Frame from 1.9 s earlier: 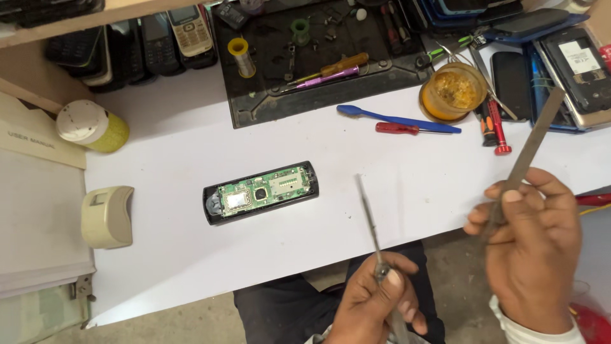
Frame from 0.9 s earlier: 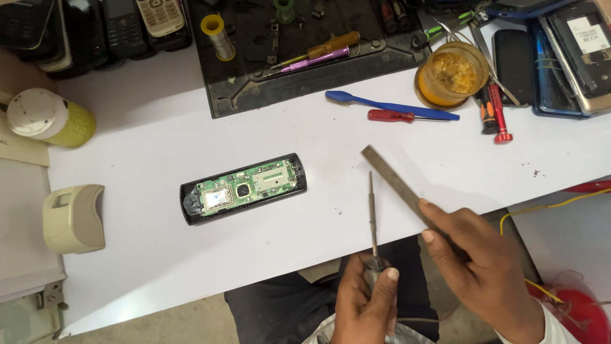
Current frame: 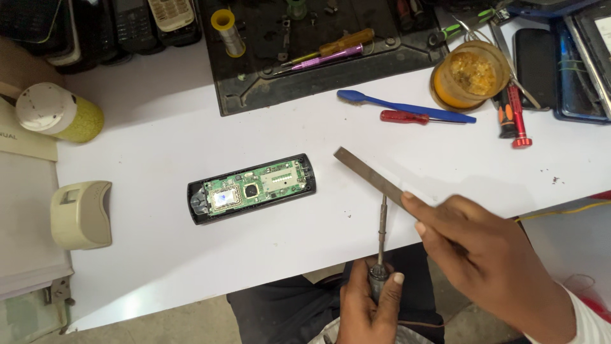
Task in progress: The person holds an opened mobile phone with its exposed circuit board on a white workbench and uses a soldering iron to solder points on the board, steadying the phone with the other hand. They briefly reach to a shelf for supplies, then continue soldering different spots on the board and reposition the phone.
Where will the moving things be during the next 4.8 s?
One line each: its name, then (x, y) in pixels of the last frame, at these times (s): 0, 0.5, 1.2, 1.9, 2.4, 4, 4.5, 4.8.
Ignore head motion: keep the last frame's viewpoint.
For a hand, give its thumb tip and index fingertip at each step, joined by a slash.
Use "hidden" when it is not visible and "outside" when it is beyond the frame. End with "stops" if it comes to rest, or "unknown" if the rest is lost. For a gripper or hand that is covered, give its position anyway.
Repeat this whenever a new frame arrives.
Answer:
flat metal file: (393, 193) (399, 206) (397, 194) (407, 189) (398, 179) (434, 161) (510, 204) (510, 193)
left hand: (398, 273)/(387, 265) (400, 271)/(393, 269) (404, 269)/(401, 272) (398, 267)/(396, 270) (398, 269)/(395, 271) unknown
right hand: (425, 228)/(408, 193) (430, 243)/(415, 209) (425, 219)/(415, 191) (431, 214)/(424, 192) (426, 212)/(409, 179) (460, 211)/(446, 180) (520, 194)/(514, 197) (480, 194)/(473, 182)

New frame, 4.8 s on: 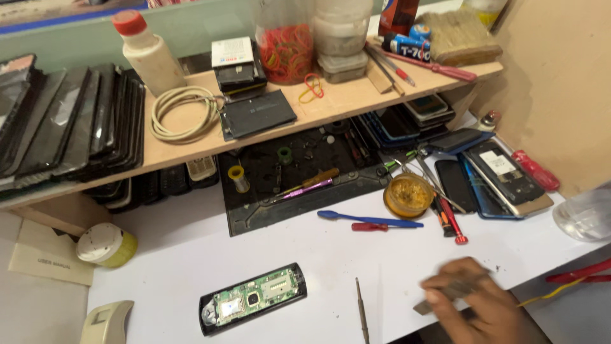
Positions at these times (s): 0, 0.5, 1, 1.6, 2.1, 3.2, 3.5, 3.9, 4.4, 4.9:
flat metal file: (454, 290) (378, 290) (372, 293) (355, 278) (371, 291) (374, 301) (367, 289) (367, 290) (356, 283) (373, 307)
right hand: (434, 292)/(428, 283) (399, 310)/(387, 273) (395, 312)/(372, 282) (378, 299)/(356, 272) (388, 307)/(366, 279) (400, 315)/(377, 292) (392, 309)/(373, 280) (390, 308)/(364, 280) (382, 307)/(359, 279) (398, 334)/(379, 308)

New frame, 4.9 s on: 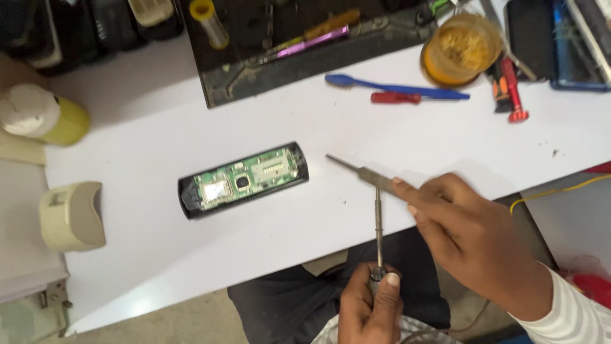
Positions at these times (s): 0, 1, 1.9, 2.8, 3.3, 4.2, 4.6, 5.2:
soldering iron: (378, 274) (379, 299) (379, 297) (379, 297) (379, 296) (411, 257) (454, 258) (434, 223)
flat metal file: (391, 185) (390, 226) (393, 206) (393, 213) (439, 212) (411, 157) stops
left hand: (393, 274)/(398, 280) (393, 298)/(390, 301) (394, 296)/(389, 299) (394, 294)/(390, 301) (392, 296)/(387, 297) (425, 275)/(418, 253) (479, 283)/(468, 254) (457, 245)/(447, 210)
right hand: (417, 213)/(399, 186) (413, 254)/(391, 225) (421, 240)/(410, 215) (414, 241)/(403, 216) (450, 241)/(451, 212) outside/(482, 306) (515, 286)/(465, 252) (472, 241)/(454, 218)

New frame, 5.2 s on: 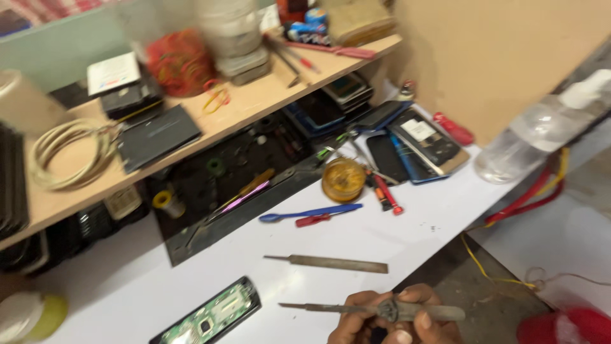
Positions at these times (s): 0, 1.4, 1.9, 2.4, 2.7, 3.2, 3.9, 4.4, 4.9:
soldering iron: (388, 311) (513, 302) (526, 305) (539, 308) (523, 296) (504, 299) (494, 314) (433, 327) (435, 332)
worn sandpaper scrap: hidden hidden hidden (453, 92) (304, 251) (320, 286) (318, 278) (323, 285) (324, 285)
opened phone with green circuit board: (208, 320) (208, 320) (208, 320) (208, 320) (208, 320) (208, 320) (222, 317) stops
right hand: (425, 317)/(406, 299) (568, 294)/(537, 269) unknown

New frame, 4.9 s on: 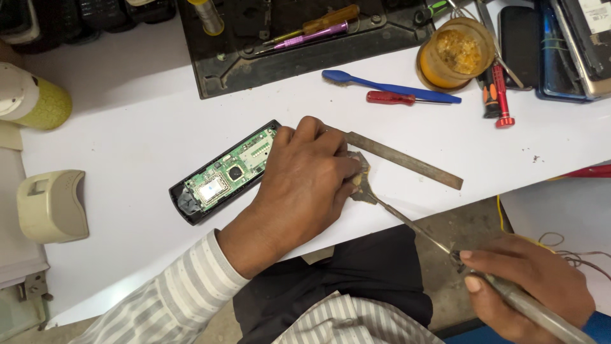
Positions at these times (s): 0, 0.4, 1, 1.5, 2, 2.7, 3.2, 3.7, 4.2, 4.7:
soldering iron: (459, 260) (450, 262) (447, 264) (449, 262) (442, 256) (448, 271) (454, 275) (529, 259) (509, 234) (508, 255)
right hand: (463, 280)/(462, 279) (445, 283)/(449, 272) (455, 284)/(464, 263) (463, 278)/(473, 257) (454, 283)/(456, 252) (457, 287)/(460, 270) (459, 285)/(465, 266) (573, 262)/(539, 249) (532, 222)/(503, 232) (538, 258)/(518, 243)

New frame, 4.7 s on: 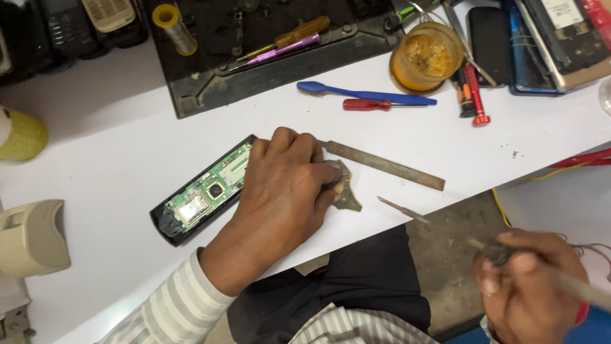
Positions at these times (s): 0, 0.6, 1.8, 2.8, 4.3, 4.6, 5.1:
soldering iron: (498, 254) (441, 256) (441, 277) (434, 272) (505, 223) (481, 203) (446, 189)
worn sandpaper scrap: (342, 186) (342, 186) (342, 185) (341, 186) outside stops
left hand: (331, 197)/(340, 177) (329, 197)/(340, 179) (330, 196)/(342, 177) (329, 197)/(341, 178) (341, 42)/outside (277, 137)/(267, 106) (223, 144)/(214, 121)
right hand: (528, 255)/(508, 242) (443, 272)/(441, 272) (437, 281)/(440, 262) (441, 276)/(443, 256) (539, 223)/(495, 213) (513, 190)/(463, 201) (479, 170)/(429, 183)

